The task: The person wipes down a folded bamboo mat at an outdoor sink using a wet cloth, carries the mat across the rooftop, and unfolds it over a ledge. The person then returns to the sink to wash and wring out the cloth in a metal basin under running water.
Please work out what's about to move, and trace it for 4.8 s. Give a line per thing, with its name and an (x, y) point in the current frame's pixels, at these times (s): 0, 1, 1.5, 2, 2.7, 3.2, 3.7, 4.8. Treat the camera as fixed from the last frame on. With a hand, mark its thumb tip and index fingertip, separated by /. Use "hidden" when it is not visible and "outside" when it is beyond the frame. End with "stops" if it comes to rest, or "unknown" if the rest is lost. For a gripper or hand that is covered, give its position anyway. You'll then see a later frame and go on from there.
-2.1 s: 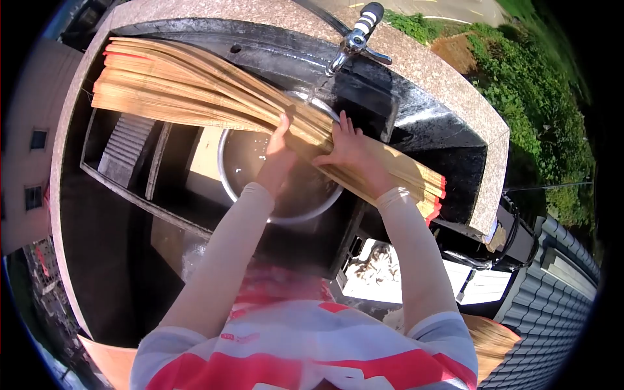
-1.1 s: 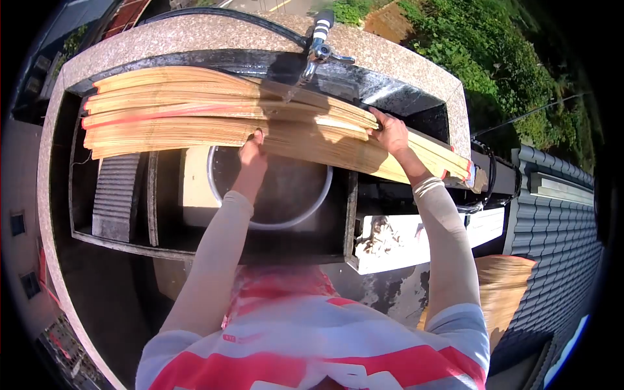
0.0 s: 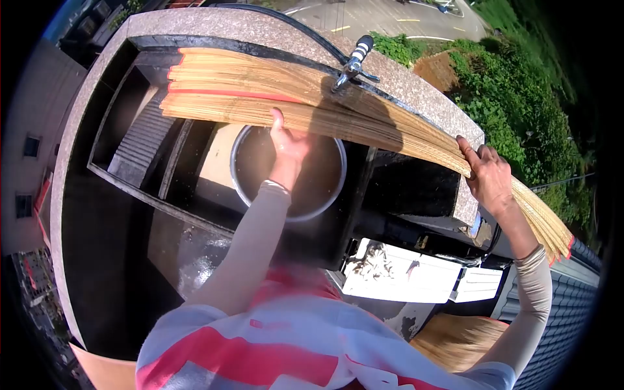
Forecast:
bamboo mat with red trim: (356, 117) (391, 165) (389, 156) (332, 100) (304, 155) (324, 133) (320, 140) (330, 135)
left hand: (272, 107)/(297, 100) (336, 165)/(364, 152) (337, 168)/(368, 155) (248, 84)/(284, 81) (271, 151)/(279, 157) (273, 117)/(289, 123) (289, 110)/(289, 112) (250, 187)/(243, 189)
right hand: (476, 177)/(463, 137) (491, 306)/(493, 287) (494, 320)/(505, 315) (467, 239)/(479, 222) (340, 160)/(342, 143) (357, 164)/(349, 147) (345, 197)/(347, 180) (337, 69)/(348, 51)

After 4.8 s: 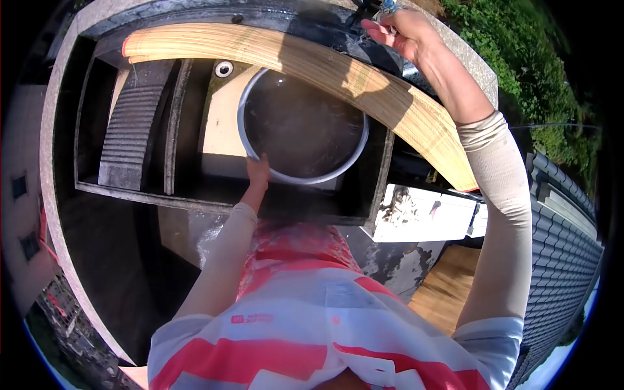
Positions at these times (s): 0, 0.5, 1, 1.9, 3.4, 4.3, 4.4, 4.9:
round metal basin: (303, 122) (304, 130) (295, 143) (327, 169) (314, 130) (311, 133) (311, 135) (307, 131)
cream towel cloth: (400, 207) (400, 207) (400, 207) (400, 207) (402, 206) (504, 240) (470, 221) hidden
left hand: (266, 153)/(257, 155) (270, 165)/(264, 163) (267, 164)/(266, 164) (402, 143)/(388, 155) (267, 160)/(266, 158) (275, 167)/(278, 165) (274, 167)/(277, 168) (266, 159)/(271, 155)
right hand: (376, 14)/outside (359, 165)/(375, 159) (340, 173)/(342, 169) (290, 226)/(275, 224) (395, 211)/(401, 213) unknown

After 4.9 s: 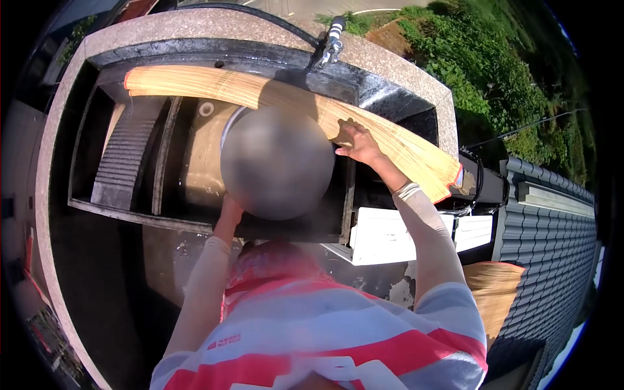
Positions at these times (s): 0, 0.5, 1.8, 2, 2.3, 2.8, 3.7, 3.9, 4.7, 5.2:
bamboo mat with red trim: (302, 103) (262, 100) (148, 351) (148, 361) (152, 372) outside outside outside outside outside
left hand: (242, 183)/(247, 181) (234, 224)/(232, 219) (290, 352)/(290, 349) (299, 356)/(298, 353) (302, 356)/(301, 353) outside outside outside outside outside
right hand: (338, 152)/(346, 124) (342, 127)/(334, 110) outside (157, 381)/(155, 378) (178, 378)/(176, 374) (212, 380)/(209, 382) outside outside outside outside

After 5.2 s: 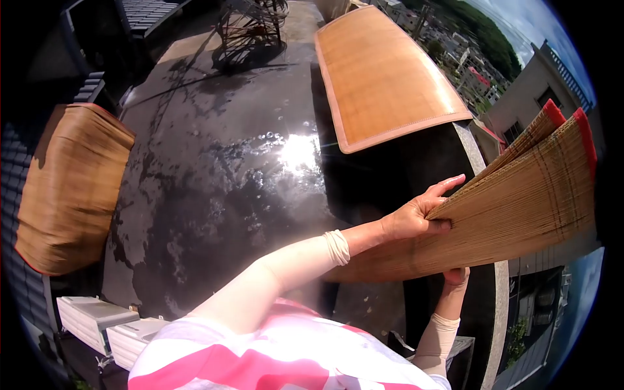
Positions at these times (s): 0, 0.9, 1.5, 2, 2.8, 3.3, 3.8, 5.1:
bamboo mat with red trim: (473, 224) (432, 191) (392, 159) (325, 124) (258, 77) (282, 32) (297, 4) outside
left hand: (450, 232)/(467, 210) (373, 185)/(373, 160) (168, 278)/(165, 277) (160, 263)/(161, 264) (160, 206)/(160, 209) (161, 195)/(162, 198) (171, 96)/(170, 98) (270, 19)/(269, 21)
right hand: (455, 257)/(451, 243) (412, 216)/(432, 202) (412, 140)/(440, 136) (355, 91)/(372, 89) (270, 36)/(285, 34) (284, 23)/(300, 19) outside outside

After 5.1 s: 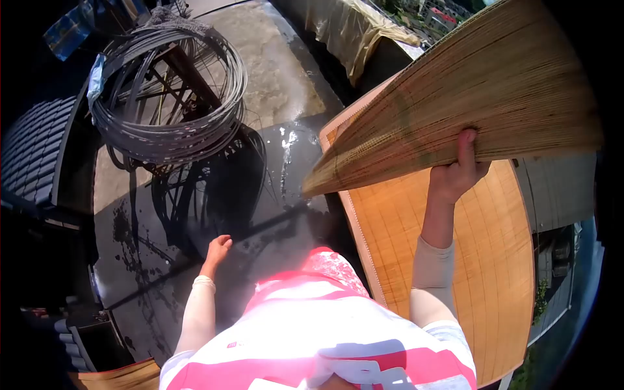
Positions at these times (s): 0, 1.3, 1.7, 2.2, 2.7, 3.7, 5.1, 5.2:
bamboo mat with red trim: (449, 112) (355, 3) outside outside outside outside outside outside
left hand: (230, 241)/(228, 236) (281, 38)/(280, 41) (270, 21)/(269, 23) (241, 6)/(240, 8) outside outside outside outside
right hand: (470, 131)/(483, 119) outside outside outside outside outside stops

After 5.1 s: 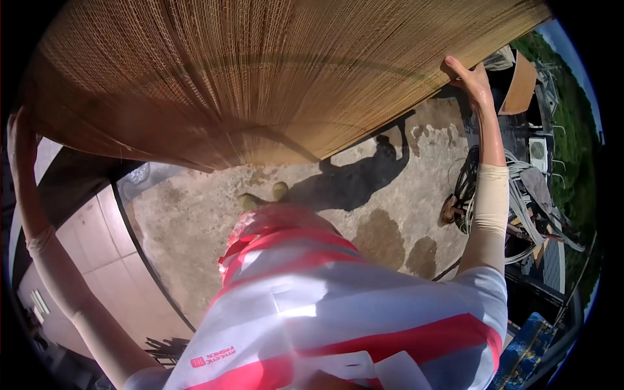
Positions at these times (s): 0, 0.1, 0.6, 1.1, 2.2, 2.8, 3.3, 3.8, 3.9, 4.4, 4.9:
bamboo mat with red trim: (268, 78) (268, 80) (209, 99) (165, 110) (188, 78) (189, 66) (210, 56) (229, 46) (252, 50) (319, 55) (306, 52)
left hand: (28, 110)/(27, 98) (36, 91)/(37, 79) (21, 153)/(21, 152) (28, 163)/(29, 162) (155, 187)/(157, 185) (335, 10)/outside (286, 24)/(282, 17) (282, 17)/(273, 12) outside (353, 3)/outside (396, 57)/(370, 41)
right hand: (445, 57)/(455, 53) (452, 61)/(460, 59) (407, 38)/(426, 47) (385, 21)/(396, 21) (339, 121)/(344, 107) (394, 219)/(397, 211) (385, 44)/(379, 35) outside/(338, 8) outside/(370, 8) (422, 17)/(420, 16) (449, 128)/(448, 130)

